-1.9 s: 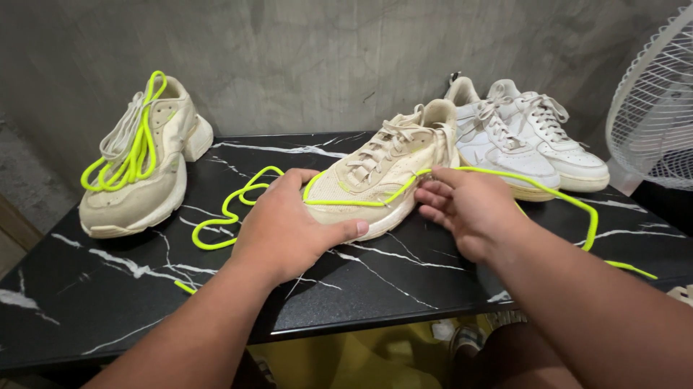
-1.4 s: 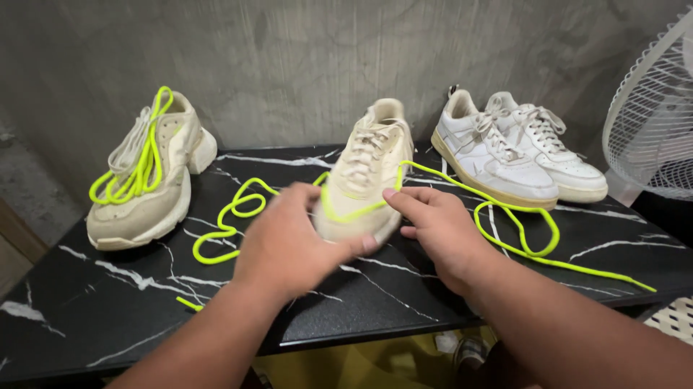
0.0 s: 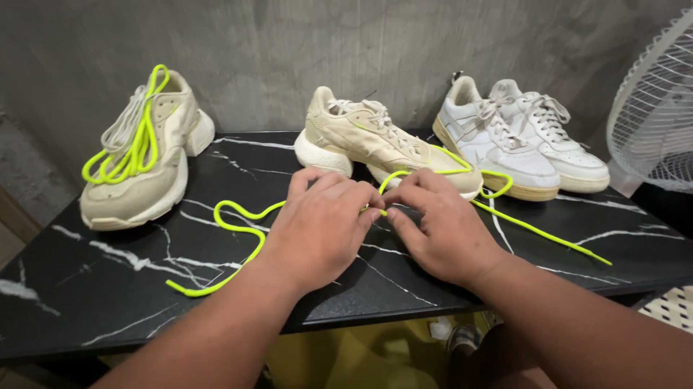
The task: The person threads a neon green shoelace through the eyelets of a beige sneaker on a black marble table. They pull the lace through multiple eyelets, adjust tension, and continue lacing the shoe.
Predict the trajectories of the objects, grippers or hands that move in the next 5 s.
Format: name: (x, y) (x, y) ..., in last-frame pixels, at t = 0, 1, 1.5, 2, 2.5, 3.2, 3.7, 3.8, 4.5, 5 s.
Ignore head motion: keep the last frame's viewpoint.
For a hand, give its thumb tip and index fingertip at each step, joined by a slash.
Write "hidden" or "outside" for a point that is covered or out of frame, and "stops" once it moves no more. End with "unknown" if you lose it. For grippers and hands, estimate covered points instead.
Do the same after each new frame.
neon green shoelace: (390, 178) (399, 175) (407, 174) (406, 173) (391, 170) (403, 165) (400, 182) (405, 171) (415, 174) (420, 171)
left hand: (378, 215)/(374, 206) (386, 178)/(390, 196) (396, 194)/(388, 207) (385, 186)/(382, 196) (363, 181)/(349, 195) (318, 156)/(306, 171) (366, 183)/(354, 192) (346, 164)/(339, 172) (361, 172)/(353, 182) (353, 169)/(344, 173)
right hand: (389, 218)/(387, 202) (394, 237)/(390, 211) (396, 210)/(386, 191) (390, 220)/(385, 184) (395, 218)/(397, 166) (433, 173)/(434, 173) (408, 197)/(415, 195) (428, 177)/(433, 185) (429, 181)/(433, 187) (422, 186)/(433, 147)

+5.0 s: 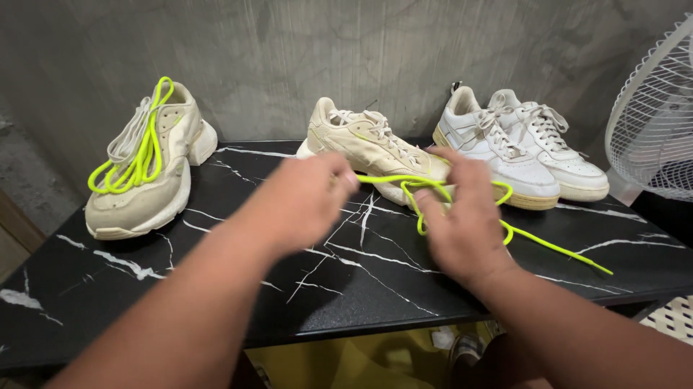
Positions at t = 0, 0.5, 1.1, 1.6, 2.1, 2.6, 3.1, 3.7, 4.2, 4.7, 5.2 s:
beige sneaker: (383, 155) (383, 155) (383, 155) (383, 155) (383, 155) (386, 156) (370, 178) (370, 180) stops
neon green shoelace: (420, 182) (421, 185) (482, 209) (489, 213) (498, 219) (503, 219) (506, 226) (504, 225) (504, 225) (500, 223) (498, 225)
left hand: (354, 180)/(345, 183) (348, 186)/(350, 196) (377, 215)/(371, 216) (359, 182)/(358, 179) (370, 168)/(361, 167) (373, 165)/(359, 173) (316, 189)/(260, 143) (337, 195)/(298, 174) (338, 195)/(302, 172) (342, 199)/(310, 175) (347, 202)/(310, 173)
right hand: (422, 196)/(433, 158) (424, 190)/(427, 190) (390, 222)/(393, 215) (413, 202)/(420, 201) (417, 204)/(426, 206) (424, 196)/(430, 196) (412, 210)/(418, 202) (410, 211)/(418, 207) (412, 208)/(420, 205) (406, 212)/(417, 210) (395, 223)/(409, 201)

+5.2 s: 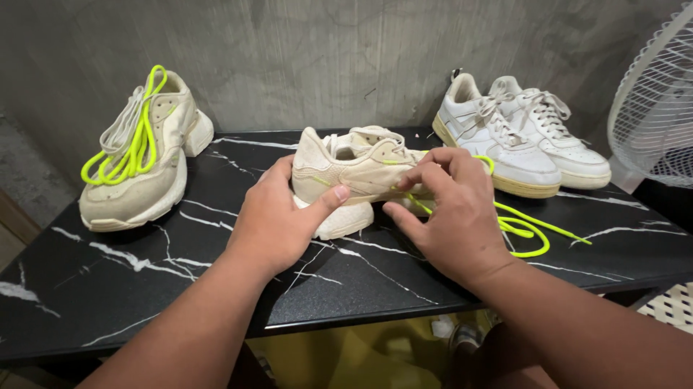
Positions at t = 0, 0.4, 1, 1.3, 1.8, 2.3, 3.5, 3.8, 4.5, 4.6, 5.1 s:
neon green shoelace: (499, 212) (510, 215) (488, 204) (467, 196) (395, 209) (417, 229) (414, 227) (416, 227) (412, 217) (409, 216) (408, 208)
left hand: (346, 190)/(307, 162) (348, 194)/(309, 163) (319, 172)/(271, 134) (355, 204)/(357, 175) (359, 199)/(353, 199) (321, 168)/(317, 175) (368, 173)/(353, 184) (323, 151)/(319, 164) (316, 165)/(313, 173) (309, 162)/(309, 169) (351, 174)/(335, 192)
right hand: (394, 212)/(409, 188) (405, 191)/(411, 182) (380, 194)/(388, 179) (349, 204)/(353, 185) (401, 177)/(400, 159) (436, 186)/(423, 172) (420, 201)/(420, 170) (419, 201)/(419, 171) (453, 185)/(445, 182) (447, 187)/(443, 185) (448, 211)/(438, 180)

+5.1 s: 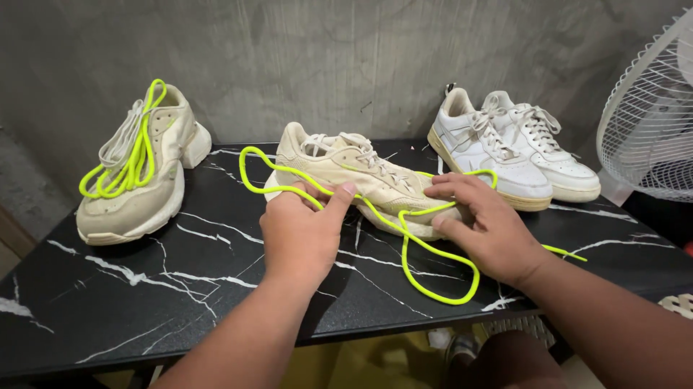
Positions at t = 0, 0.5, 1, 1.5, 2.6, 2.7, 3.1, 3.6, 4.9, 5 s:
beige sneaker: (370, 183) (372, 182) (378, 178) (386, 172) stops
neon green shoelace: (403, 224) (398, 224) (390, 216) (391, 210) (390, 210) (389, 208) (388, 209) (375, 192) (372, 188) (372, 187)
left hand: (348, 190)/(331, 207) (347, 188)/(335, 199) (277, 167)/(274, 187) (342, 191)/(331, 203) (341, 175)/(339, 185) (317, 166)/(317, 174) (362, 179)/(357, 190) (285, 150)/(289, 161) (346, 161)/(344, 171) (332, 152)/(336, 161)
right hand: (442, 226)/(432, 195) (428, 228)/(430, 196) (428, 226)/(433, 195) stops

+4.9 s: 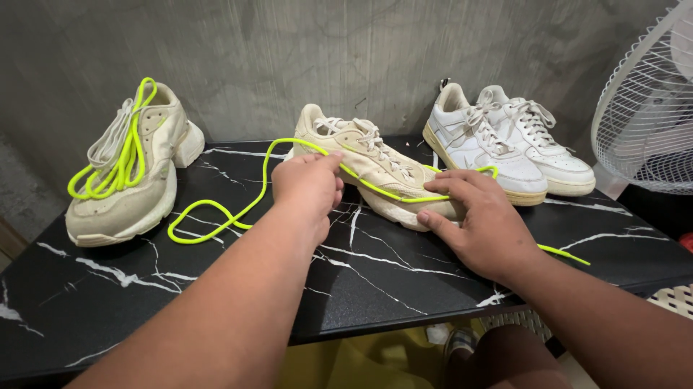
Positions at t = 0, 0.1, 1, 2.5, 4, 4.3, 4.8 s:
neon green shoelace: (366, 184) (366, 182) (350, 174) (358, 181) (380, 212) (396, 244) (386, 208)
left hand: (339, 157)/(337, 166) (325, 148)/(328, 157) (348, 144)/(368, 158) (315, 138)/(346, 142) (340, 165)/(367, 170) (337, 163)/(366, 168) (299, 140)/(325, 145)
right hand: (425, 219)/(429, 188) (425, 217)/(431, 186) (356, 179)/(345, 165) (356, 194)/(369, 199) (379, 197)/(379, 180) (361, 204)/(365, 204) (363, 211)/(371, 193)

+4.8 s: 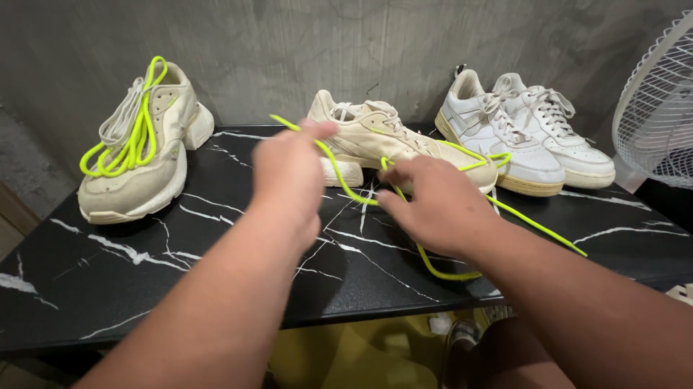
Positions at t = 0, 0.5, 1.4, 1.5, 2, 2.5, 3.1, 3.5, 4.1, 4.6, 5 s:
beige sneaker: (390, 144) (390, 144) (392, 158) (393, 161) (388, 174) (386, 174) (387, 174) (388, 175) (387, 172) stops
neon green shoelace: (398, 194) (393, 209) (388, 216) (387, 221) (465, 202) (460, 204) (450, 200) (445, 192) (444, 193) (415, 242) (416, 241)
left hand: (312, 122)/(337, 128) (369, 151)/(385, 175) (353, 183)/(310, 141) (351, 192)/(306, 146) (331, 202)/(299, 151) (316, 197)/(301, 157) (324, 194)/(303, 160) (329, 203)/(306, 161) (327, 195)/(300, 162) (330, 198)/(312, 182) (324, 181)/(310, 177)
right hand: (375, 196)/(384, 179) (373, 178)/(366, 183) (374, 182)/(373, 189) (374, 190)/(372, 195) (357, 211)/(362, 205) (357, 213)/(365, 212) (342, 204)/(352, 216) (348, 201)/(362, 226) (346, 204)/(359, 204) (399, 189)/(411, 144) (405, 187)/(415, 145)

